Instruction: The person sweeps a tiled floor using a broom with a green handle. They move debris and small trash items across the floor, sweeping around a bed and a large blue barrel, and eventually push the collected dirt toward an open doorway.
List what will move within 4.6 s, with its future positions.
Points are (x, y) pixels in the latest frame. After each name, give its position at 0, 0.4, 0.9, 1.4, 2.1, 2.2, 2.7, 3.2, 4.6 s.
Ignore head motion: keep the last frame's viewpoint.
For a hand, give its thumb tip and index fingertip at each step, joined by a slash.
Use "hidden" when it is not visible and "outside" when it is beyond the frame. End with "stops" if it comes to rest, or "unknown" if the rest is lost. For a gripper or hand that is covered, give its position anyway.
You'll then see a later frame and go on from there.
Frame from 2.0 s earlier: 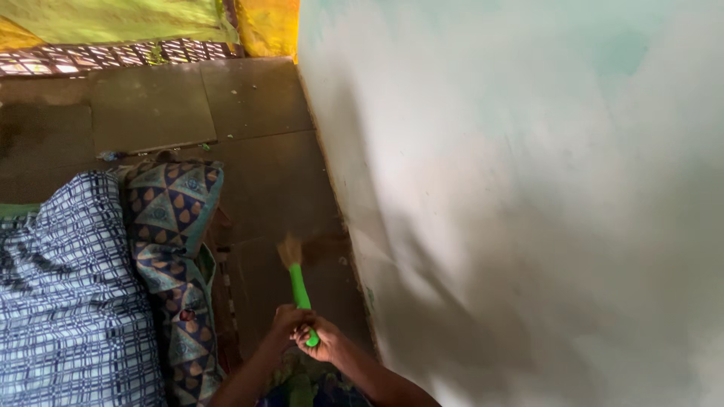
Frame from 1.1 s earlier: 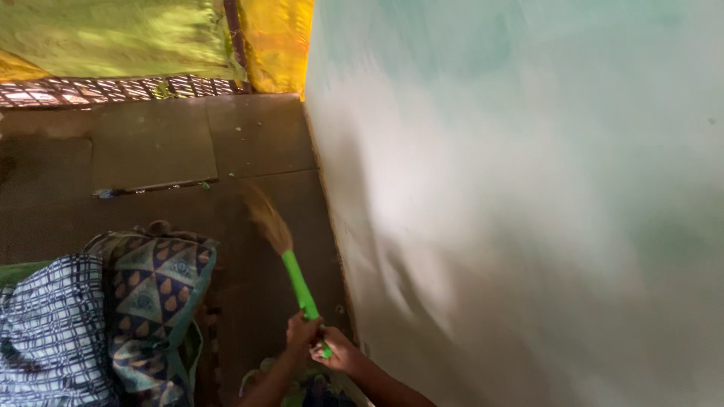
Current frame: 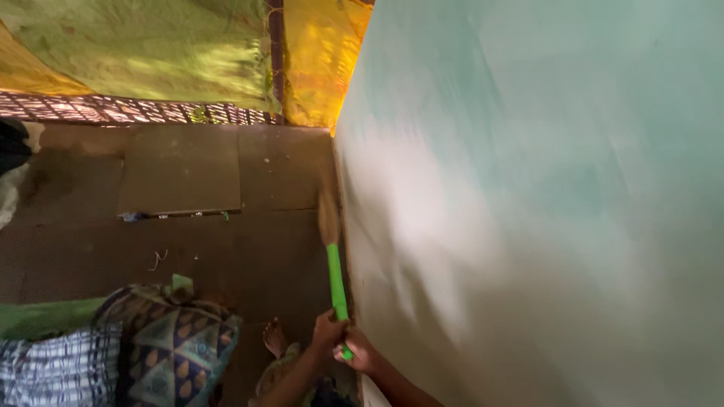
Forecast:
green-handled grass broom: (333, 251) (269, 241) (300, 184) (281, 164) (264, 136) (244, 147) (264, 161) (143, 188) (231, 166)
left hand: (352, 316)/(345, 307) (310, 274)/(301, 280) (343, 242)/(336, 237) (318, 192)/(319, 201) (290, 154)/(294, 164) (283, 156)/(287, 166) (286, 206)/(283, 217) (221, 204)/(221, 214) (249, 199)/(252, 205)
right hand: (334, 326)/(333, 331) (295, 279)/(295, 290) (336, 252)/(334, 256) (311, 198)/(315, 201) (280, 169)/(279, 174) (278, 169)/(278, 175) (258, 210)/(257, 216) (216, 208)/(213, 219) (237, 195)/(240, 202)

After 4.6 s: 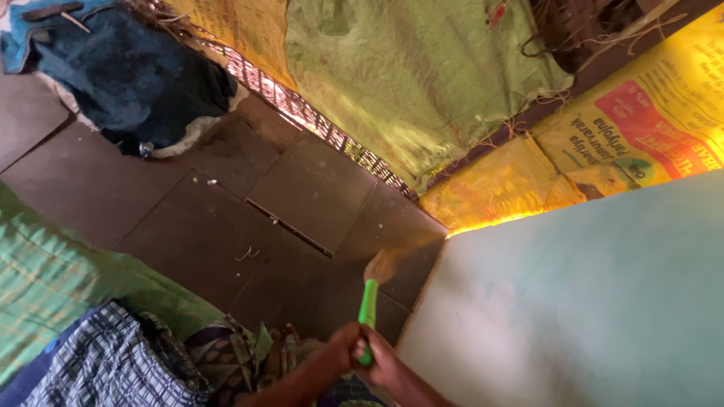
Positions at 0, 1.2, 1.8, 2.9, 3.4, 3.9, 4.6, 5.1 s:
green-handled grass broom: (371, 287) (288, 271) (365, 291) (366, 252) (304, 196) (271, 179) (227, 141) (216, 147)
left hand: (365, 326)/(364, 334) (335, 311)/(339, 318) (365, 331)/(369, 336) (362, 277)/(364, 281) (364, 247)/(365, 252) (311, 203)/(315, 209) (268, 178)/(277, 180) (291, 186)/(294, 189)
right hand: (361, 324)/(359, 334) (334, 310)/(339, 319) (366, 338)/(367, 346) (355, 278)/(357, 288) (364, 252)/(365, 260) (299, 206)/(299, 214) (257, 185)/(255, 193) (291, 199)/(287, 201)

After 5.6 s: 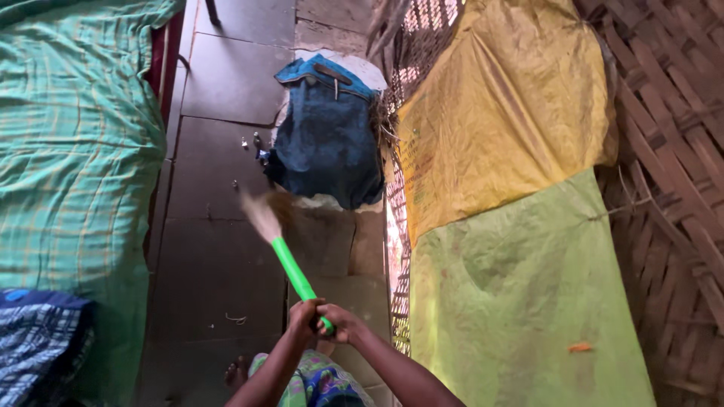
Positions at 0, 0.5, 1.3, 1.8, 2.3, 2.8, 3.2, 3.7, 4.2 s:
green-handled grass broom: (281, 248) (265, 353) (248, 313) (300, 266) (243, 291) (273, 203) (212, 212) (190, 198) (228, 116)
left hand: (323, 299)/(322, 304) (358, 346)/(367, 350) (343, 329)/(343, 339) (346, 279)/(348, 283) (336, 310)/(337, 316) (312, 223)/(313, 231) (301, 255)/(299, 260) (238, 195)/(242, 199) (288, 152)/(298, 163)
right hand: (306, 308)/(308, 313) (357, 375)/(353, 376) (343, 363)/(339, 361) (334, 303)/(333, 305) (332, 334)/(332, 337) (302, 241)/(301, 245) (286, 272)/(288, 277) (237, 207)/(239, 210) (289, 162)/(289, 167)

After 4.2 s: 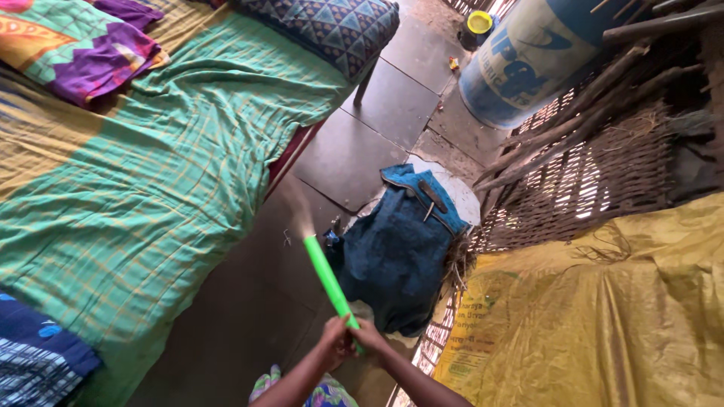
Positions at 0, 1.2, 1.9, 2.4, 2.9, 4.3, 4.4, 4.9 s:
green-handled grass broom: (313, 246) (376, 268) (314, 251) (309, 192) (319, 181) (404, 140) (405, 134) (427, 151)
left hand: (349, 310)/(352, 324) (422, 301)/(426, 302) (380, 295)/(369, 302) (346, 209)/(338, 222) (365, 240)/(361, 242) (422, 179)/(419, 182) (425, 188)/(419, 187) (450, 179)/(447, 187)
right hand: (343, 324)/(341, 328) (417, 307)/(413, 310) (377, 309)/(371, 311) (324, 231)/(321, 233) (353, 242)/(347, 238) (415, 184)/(410, 179) (417, 198)/(413, 193) (446, 179)/(442, 181)

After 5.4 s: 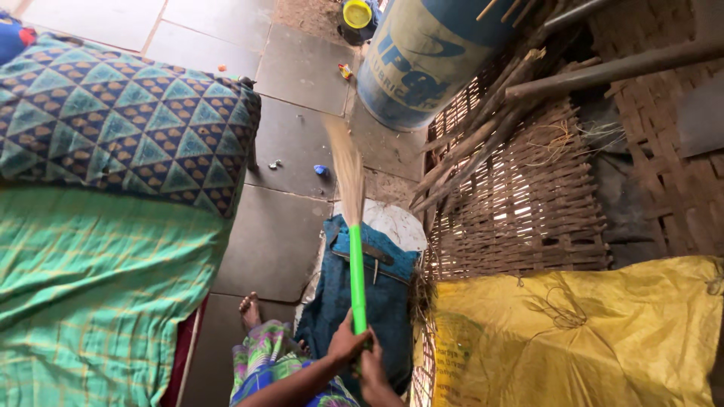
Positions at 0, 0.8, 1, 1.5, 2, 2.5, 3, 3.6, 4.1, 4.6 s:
green-handled grass broom: (355, 234) (315, 209) (295, 231) (312, 228) (313, 229) (286, 204) (316, 221) (375, 199) (370, 208) (353, 176)
left hand: (369, 330)/(353, 308) (295, 293)/(295, 277) (283, 280)/(285, 277) (296, 306)/(298, 299) (297, 321)/(299, 304) (283, 264)/(284, 260) (304, 274)/(303, 268) (311, 247)/(321, 235) (351, 233)/(345, 235) (340, 233)/(331, 228)
right hand: (361, 343)/(363, 326) (293, 283)/(279, 285) (264, 264)/(257, 268) (290, 294)/(283, 301) (286, 302)/(280, 308) (268, 250)/(265, 258) (290, 259)/(278, 260) (356, 232)/(360, 206) (378, 217)/(392, 207) (359, 221)/(357, 230)

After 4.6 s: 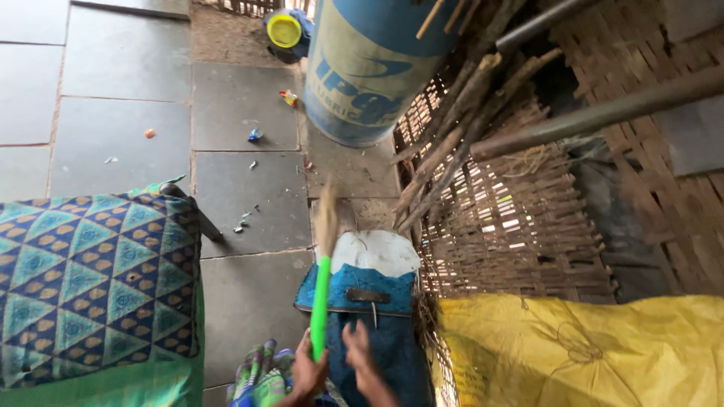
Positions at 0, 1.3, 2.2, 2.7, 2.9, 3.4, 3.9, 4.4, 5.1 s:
green-handled grass broom: (325, 266) (293, 251) (268, 232) (350, 229) (316, 218) (363, 218) (318, 206) (367, 179) (363, 188)
left hand: (327, 343)/(315, 335) (308, 309)/(323, 316) (285, 311)/(279, 303) (332, 275)/(331, 276) (340, 269)/(346, 287) (367, 276)/(373, 295) (365, 257)/(369, 270) (362, 221)/(365, 237) (356, 226)/(368, 252)
right hand: (343, 333)/(344, 338) (294, 310)/(297, 292) (266, 312)/(273, 293) (326, 255)/(331, 255) (321, 259)/(323, 257) (346, 253)/(349, 252) (354, 262)/(348, 247) (355, 204)/(358, 204) (354, 219)/(355, 223)

